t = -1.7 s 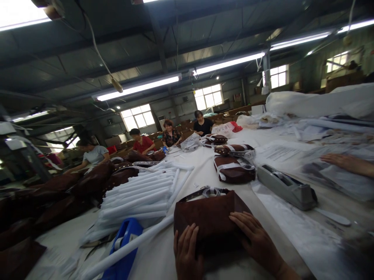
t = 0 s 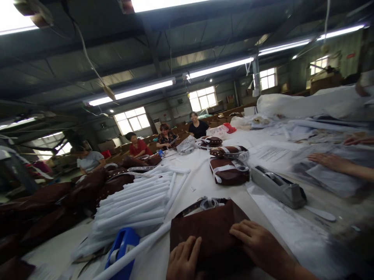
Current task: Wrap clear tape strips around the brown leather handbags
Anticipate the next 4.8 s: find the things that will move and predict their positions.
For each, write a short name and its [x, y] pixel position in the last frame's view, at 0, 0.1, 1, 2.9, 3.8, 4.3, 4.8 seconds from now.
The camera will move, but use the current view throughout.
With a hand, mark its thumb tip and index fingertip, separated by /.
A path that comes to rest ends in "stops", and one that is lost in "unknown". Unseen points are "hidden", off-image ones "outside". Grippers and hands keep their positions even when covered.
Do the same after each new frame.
brown leather handbag: [209, 233] [208, 229] [208, 232] [213, 230] [210, 222] [209, 220] [209, 219]
left hand: [195, 260]/[199, 238] [198, 252]/[204, 237] [186, 258]/[193, 250] [214, 252]/[216, 239] [191, 236]/[189, 219] unknown
right hand: [246, 240]/[226, 231] [237, 243]/[218, 230] [222, 239]/[212, 236] [224, 253]/[216, 246] [213, 238]/[208, 214] unknown

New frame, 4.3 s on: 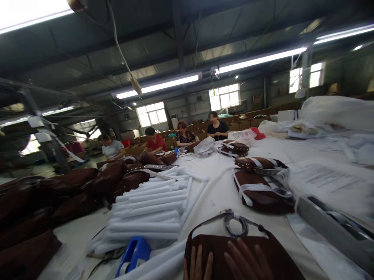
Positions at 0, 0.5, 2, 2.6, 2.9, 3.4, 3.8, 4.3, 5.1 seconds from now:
brown leather handbag: [241, 265] [240, 261] [246, 266] [241, 279] [239, 276] [245, 278] outside outside [241, 275]

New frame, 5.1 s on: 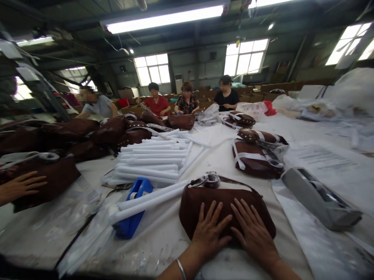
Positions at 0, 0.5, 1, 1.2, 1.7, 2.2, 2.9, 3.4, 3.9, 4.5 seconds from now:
brown leather handbag: [225, 212] [224, 210] [217, 209] [221, 219] [224, 212] [223, 212] [222, 214] [221, 213] [220, 214] [217, 210]
white foam tube: [153, 194] [147, 199] [199, 146] [233, 176] [241, 266] [250, 253] [267, 250] [280, 247] [284, 253] [267, 237]
left hand: [230, 240]/[230, 217] [230, 240]/[231, 219] [223, 227]/[229, 214] [228, 247]/[231, 222] [218, 231]/[233, 218] [216, 235]/[237, 227] [228, 240]/[246, 230] [226, 240]/[245, 231] [225, 239]/[243, 232] [217, 228]/[235, 220]
right hand: [236, 226]/[235, 207] [175, 202]/[172, 194] [206, 163]/[203, 157] [252, 200]/[244, 189] [280, 279]/[272, 264] [264, 259]/[249, 248] [267, 264]/[256, 244] [261, 236]/[259, 230] [266, 240]/[267, 229] [265, 225]/[264, 219]

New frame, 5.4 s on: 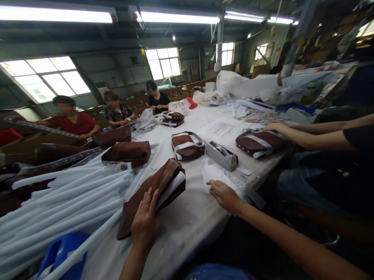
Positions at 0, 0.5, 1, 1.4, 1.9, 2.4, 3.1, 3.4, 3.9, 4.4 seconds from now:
brown leather handbag: [152, 198] [149, 195] [161, 200] [167, 205] [168, 205] [167, 206] [165, 203] [168, 202] [167, 206] [166, 206]
white foam tube: [172, 187] [165, 185] [186, 197] hidden hidden hidden hidden hidden hidden hidden
clear plastic strip: hidden hidden hidden [176, 165] [175, 170] [172, 173] [182, 182] [180, 190] [179, 197] [185, 195]
left hand: [153, 211]/[156, 192] [149, 208]/[150, 188] [161, 219]/[170, 199] [181, 215]/[184, 204] [184, 213]/[185, 202] [182, 215]/[185, 203] [180, 215]/[185, 203] [181, 216]/[185, 203] [183, 216]/[184, 205] [176, 218]/[183, 205]
right hand: [212, 192]/[210, 195] [191, 197]/[194, 182] [188, 173]/[184, 167] [175, 175]/[177, 174] [170, 173]/[172, 170] [175, 181]/[175, 170] [192, 195]/[188, 195] [199, 215]/[201, 216] [193, 208]/[179, 208] [200, 212]/[188, 215]

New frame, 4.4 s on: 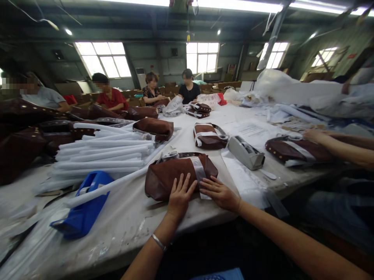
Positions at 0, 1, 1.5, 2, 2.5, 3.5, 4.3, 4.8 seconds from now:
left hand: [186, 190]/[196, 181] [194, 190]/[204, 179] [195, 190]/[204, 180] [196, 190]/[204, 179] [193, 190]/[204, 179] [200, 188]/[204, 177] stops
right hand: [211, 192]/[199, 190] [219, 202]/[220, 204] [214, 212]/[214, 221] [209, 187]/[201, 186] [209, 192]/[206, 192] [219, 213]/[210, 205] [216, 212]/[209, 208] [218, 206]/[209, 207]

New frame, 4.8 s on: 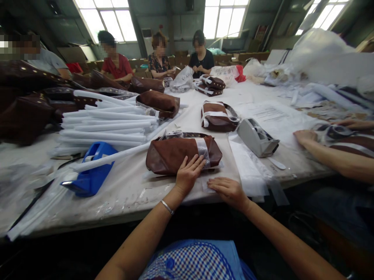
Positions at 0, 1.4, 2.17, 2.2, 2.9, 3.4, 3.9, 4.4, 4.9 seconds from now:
small piece of clear tape: hidden hidden hidden hidden hidden [278, 146] [272, 159] [204, 161] [203, 158]
right hand: [216, 188]/[207, 187] [208, 156]/[208, 157] [219, 146]/[218, 144] [224, 144]/[222, 141] [276, 128]/[275, 129] [276, 146]/[279, 149] [274, 151]/[273, 156] [208, 161]/[207, 162] [201, 156]/[203, 152]

